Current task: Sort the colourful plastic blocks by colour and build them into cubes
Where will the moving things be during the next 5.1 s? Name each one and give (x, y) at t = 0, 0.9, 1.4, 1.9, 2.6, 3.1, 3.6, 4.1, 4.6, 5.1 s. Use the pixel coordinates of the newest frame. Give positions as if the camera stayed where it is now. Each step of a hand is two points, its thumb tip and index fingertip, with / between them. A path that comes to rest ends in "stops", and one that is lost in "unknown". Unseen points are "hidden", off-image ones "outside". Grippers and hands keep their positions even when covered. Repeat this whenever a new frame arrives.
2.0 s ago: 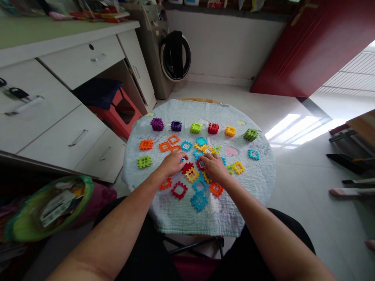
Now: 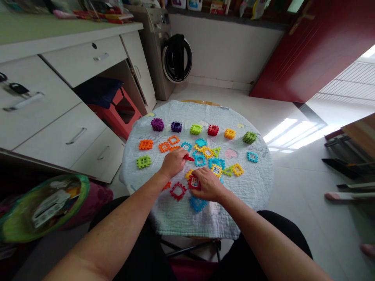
red tile with white window: (195, 182) (192, 167) (189, 167) (207, 177) (201, 174) (181, 183) (198, 167) (228, 151) (227, 151) (216, 126)
solid red tile: (189, 158) (183, 153) (180, 152) hidden hidden hidden hidden hidden hidden hidden
red square frame tile: (178, 191) (178, 191) (178, 191) (180, 191) (182, 183) (180, 186) (197, 169) (228, 154) (227, 153) (215, 128)
left hand: (185, 159)/(188, 160) (179, 160)/(186, 155) (177, 156)/(184, 152) (176, 197)/(183, 187) (178, 184)/(182, 177) (178, 157)/(179, 156) (180, 155)/(181, 155) stops
right hand: (193, 190)/(193, 180) (188, 170)/(195, 166) (186, 171)/(193, 165) (204, 183)/(206, 174) (197, 181)/(198, 170) (179, 191)/(182, 177) (194, 172)/(197, 162) (225, 156)/(228, 148) (226, 157)/(228, 149) (214, 131)/(216, 123)

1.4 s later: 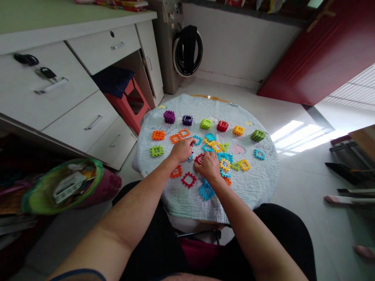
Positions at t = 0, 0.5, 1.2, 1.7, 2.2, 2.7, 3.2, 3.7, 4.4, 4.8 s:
red tile with white window: (200, 159) (218, 168) (212, 166) (192, 172) (208, 159) (236, 147) (236, 147) (226, 122) stops
red square frame tile: (189, 180) (190, 180) (193, 172) (191, 175) (207, 161) (235, 150) (234, 149) (225, 124) (222, 125) hidden
left hand: (190, 147)/(196, 144) (187, 185)/(194, 176) (191, 173)/(194, 167) (191, 148)/(193, 148) stops
right hand: (197, 162)/(203, 157) (214, 174)/(216, 166) (208, 171)/(209, 162) (190, 179)/(193, 168) (205, 164)/(208, 154) (233, 152)/(236, 144) (233, 152)/(236, 146) (225, 126)/(227, 119) (222, 130)/(223, 120) (224, 129)/(226, 115)

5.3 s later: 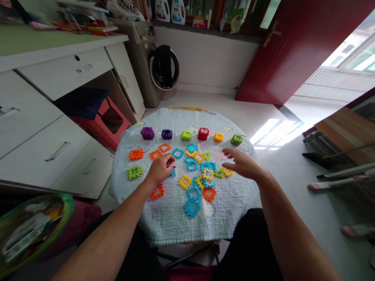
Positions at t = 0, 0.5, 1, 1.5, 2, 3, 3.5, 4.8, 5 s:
yellow tile with white window: (208, 174) (209, 174) (219, 163) (226, 170) stops
yellow square frame tile: (185, 182) (185, 182) (185, 182) (186, 182) (185, 183) (175, 172) (183, 175) (185, 171) (185, 172)
yellow square frame tile: (201, 182) (201, 182) (201, 182) (201, 182) (201, 182) (201, 182) (202, 179) (237, 167) (233, 167)
blue tile with white window: (209, 181) (209, 181) (209, 181) (209, 181) (207, 180) (183, 182) stops
left hand: (174, 164)/(174, 164) (174, 165)/(174, 165) (177, 167)/(177, 167) (185, 178)/(187, 176) (182, 189)/(189, 180) (176, 171)/(178, 168) (183, 173)/(185, 169) stops
right hand: (223, 164)/(221, 154) (211, 181)/(212, 170) (217, 170)/(217, 157) (222, 186)/(224, 178) (208, 187)/(203, 178) (207, 172)/(203, 169) (204, 182)/(200, 172) (233, 173)/(237, 164) (231, 171)/(236, 164)

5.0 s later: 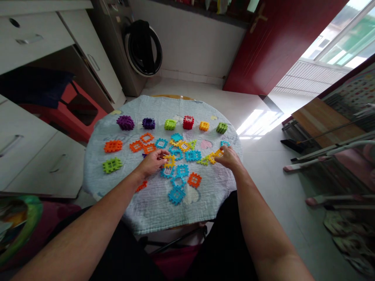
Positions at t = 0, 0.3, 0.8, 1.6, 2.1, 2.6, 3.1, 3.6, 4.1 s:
yellow tile with white window: (212, 158) (211, 157) (215, 158) (215, 159) (209, 131) (203, 125) stops
yellow square frame tile: (217, 155) (212, 155) (215, 156) (215, 157) (210, 129) (203, 123) stops
left hand: (169, 161)/(169, 156) (169, 161)/(169, 156) (169, 164)/(170, 156) (163, 157)/(166, 152) (161, 154)/(164, 150) (160, 154)/(164, 150) (161, 154)/(164, 151) (159, 155)/(164, 151) (169, 167)/(172, 156)
right hand: (216, 158)/(220, 151) (210, 159)/(214, 154) (214, 162)/(219, 156) (213, 163)/(220, 158) (209, 136)/(211, 129) (205, 128)/(205, 122) (203, 132)/(204, 123) (203, 128)/(204, 113) (193, 164)/(187, 162)

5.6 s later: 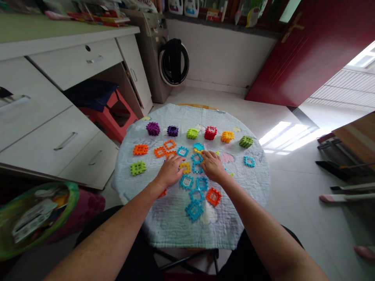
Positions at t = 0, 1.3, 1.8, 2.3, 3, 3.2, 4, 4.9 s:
yellow tile with white window: hidden (208, 161) (211, 156) (209, 162) (198, 176) (198, 176) (184, 167) (181, 166)
yellow lattice tile: (198, 151) (199, 178) (199, 178) (199, 178) (199, 178) (197, 178) (184, 168) (181, 168)
left hand: (182, 168)/(187, 161) (182, 168)/(186, 161) (180, 166)/(184, 160) (178, 164)/(182, 158) (179, 164)/(182, 158) (179, 164)/(182, 157) (162, 153)/(168, 147) (175, 173)/(178, 164)
right hand: (201, 163)/(198, 155) (212, 163)/(212, 158) (214, 157)/(211, 154) (207, 167)/(211, 160) (196, 182)/(201, 174) (195, 182)/(200, 174) (185, 173)/(182, 162) (183, 172)/(181, 165)

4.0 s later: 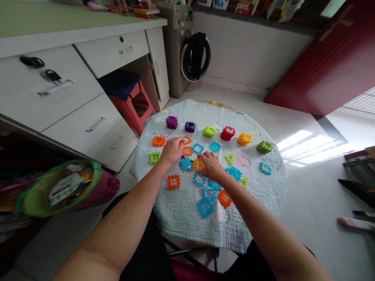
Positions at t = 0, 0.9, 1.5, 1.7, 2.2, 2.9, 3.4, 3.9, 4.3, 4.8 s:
yellow square frame tile: (199, 165) (196, 164) (201, 167) (202, 168) (243, 144) (246, 138) (243, 138) (245, 137) (248, 137) (248, 137)
yellow tile with white window: (199, 163) (196, 162) (201, 164) (202, 165) (243, 142) (246, 136) (244, 136) (245, 136) (249, 136) (249, 136)
yellow lattice tile: (199, 165) (196, 164) (201, 166) (202, 167) (242, 143) (245, 137) (243, 137) (244, 136) hidden hidden
left hand: (181, 147)/(186, 142) (190, 168)/(194, 160) (205, 160)/(204, 160) (206, 164)/(206, 162) (202, 158)/(200, 154) (199, 154)/(197, 151) (199, 154)/(197, 151) (199, 154)/(196, 151) (200, 159)/(198, 153) (197, 159)/(197, 155)
right hand: (200, 169)/(197, 158) (198, 168)/(196, 161) (201, 170)/(200, 160) (202, 173)/(202, 165) (240, 150)/(241, 140) (247, 144)/(247, 132) (245, 142)/(246, 135) (242, 144)/(246, 132) (250, 159)/(251, 148) (244, 189)/(242, 179)

